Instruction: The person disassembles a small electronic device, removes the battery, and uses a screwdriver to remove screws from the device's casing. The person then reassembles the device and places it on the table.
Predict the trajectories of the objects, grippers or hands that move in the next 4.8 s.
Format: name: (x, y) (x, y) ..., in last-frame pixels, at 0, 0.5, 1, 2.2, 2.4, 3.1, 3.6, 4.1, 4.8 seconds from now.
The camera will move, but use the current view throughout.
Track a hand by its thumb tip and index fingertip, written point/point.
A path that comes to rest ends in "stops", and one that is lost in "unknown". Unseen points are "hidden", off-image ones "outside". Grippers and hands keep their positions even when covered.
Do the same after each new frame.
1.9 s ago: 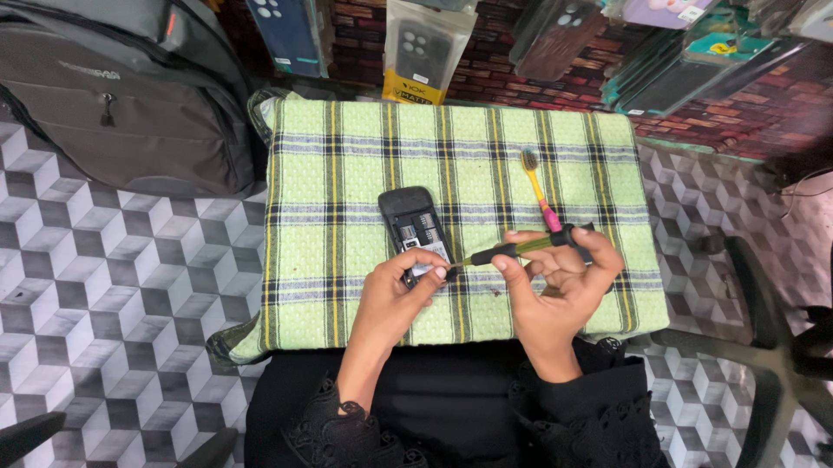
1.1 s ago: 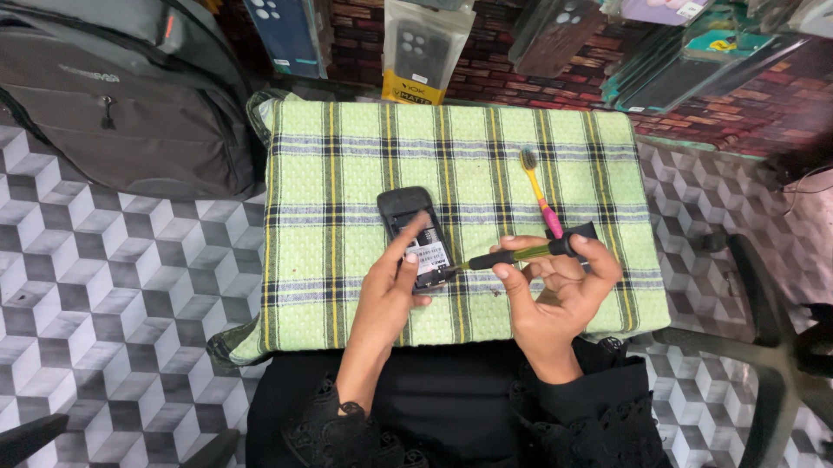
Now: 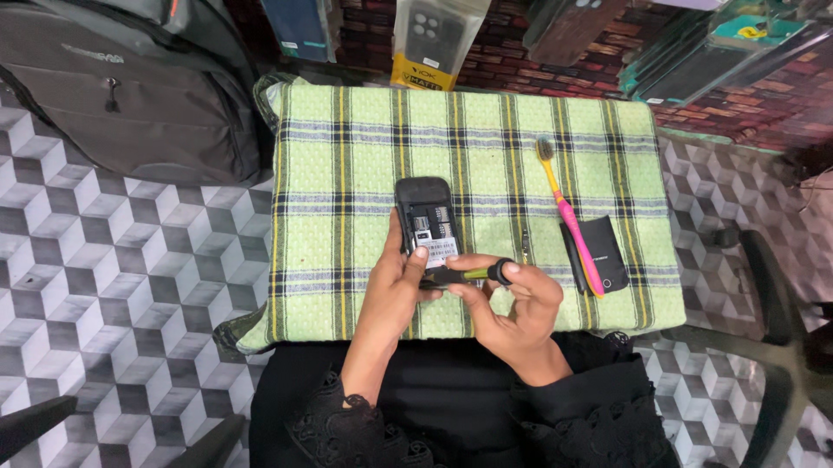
green and black screwdriver: (471, 274) (461, 276) (462, 273) (461, 277) (458, 287) (459, 273) (451, 279) (446, 286) (650, 230)
left hand: (422, 249)/(396, 211) (418, 252)/(406, 218) (417, 243)/(406, 218) (417, 242)/(410, 221) (411, 236)/(409, 217) (402, 232)/(413, 218) (405, 228)/(414, 213) (402, 235)/(415, 226) (407, 227)/(416, 218)
right hand: (457, 283)/(507, 261) (448, 296)/(490, 275) (433, 291)/(491, 254) (438, 283)/(485, 265) (442, 286)/(483, 275) (432, 276)/(485, 249) (427, 285)/(473, 270) (443, 284)/(461, 272) (621, 244)/(660, 195)

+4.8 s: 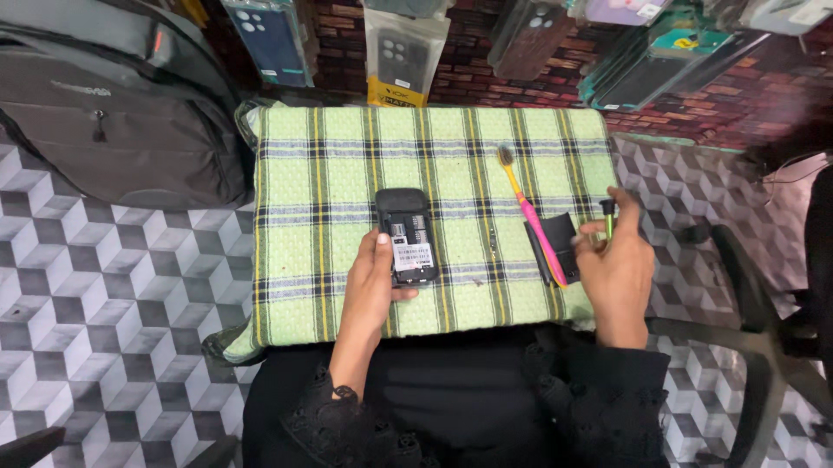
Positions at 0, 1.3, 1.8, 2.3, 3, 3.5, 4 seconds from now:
green and black screwdriver: (608, 226) (569, 237) (604, 235) (515, 244) (538, 235) (610, 238) (583, 232)
black phone back cover: (554, 248) (543, 250) (562, 229) (448, 241) (494, 230) (554, 192) (551, 232)
right hand: (584, 241)/(614, 194) (518, 262)/(569, 222) (572, 242)/(604, 207) (479, 256)/(479, 228) (516, 240)/(529, 218) (573, 217)/(602, 192) (565, 236)/(569, 215)

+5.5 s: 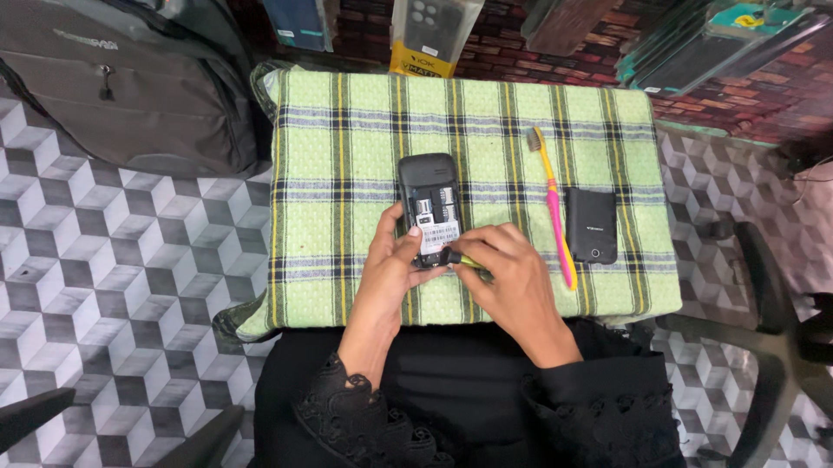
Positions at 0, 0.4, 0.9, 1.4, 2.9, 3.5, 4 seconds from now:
black mobile phone: (432, 209) (432, 210) (434, 210) (434, 211) (467, 210) (475, 211) (453, 197)
green and black screwdriver: (469, 261) (471, 259) (569, 224) (625, 228) (515, 237) (520, 235) (504, 246)
black phone back cover: (592, 226) (592, 226) (592, 226) (593, 225) (471, 231) (480, 234) (464, 217)
left hand: (415, 229)/(414, 203) (417, 229)/(413, 204) (417, 229)/(415, 203) (416, 229)/(413, 203) (439, 237)/(437, 200) (459, 254)/(447, 201) (439, 236)/(426, 188)
right hand: (458, 266)/(456, 249) (455, 264)/(458, 249) (549, 228)/(563, 223) (572, 242)/(636, 214) (481, 234)/(508, 200) (490, 229)/(512, 200) (444, 273)/(488, 200)

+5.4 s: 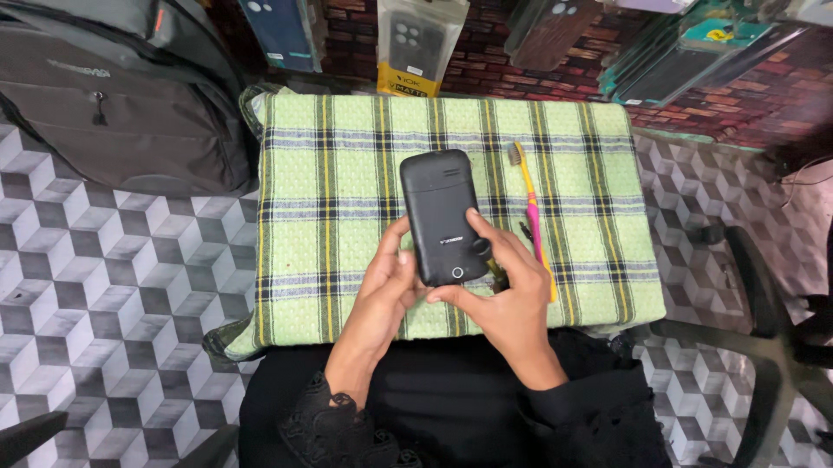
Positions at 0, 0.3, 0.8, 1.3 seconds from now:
black mobile phone: (444, 217) (433, 214) (437, 219) (451, 247)
green and black screwdriver: (492, 264) (476, 264) (496, 263) (507, 252)
black phone back cover: (448, 234) (436, 233) (439, 236) (452, 260)
left hand: (410, 247)/(421, 216) (431, 257)/(416, 212) (432, 259)/(418, 213) (437, 262)/(438, 236)
right hand: (427, 295)/(470, 211) (424, 291)/(459, 215) (447, 267)/(466, 224) (465, 251)/(477, 221)

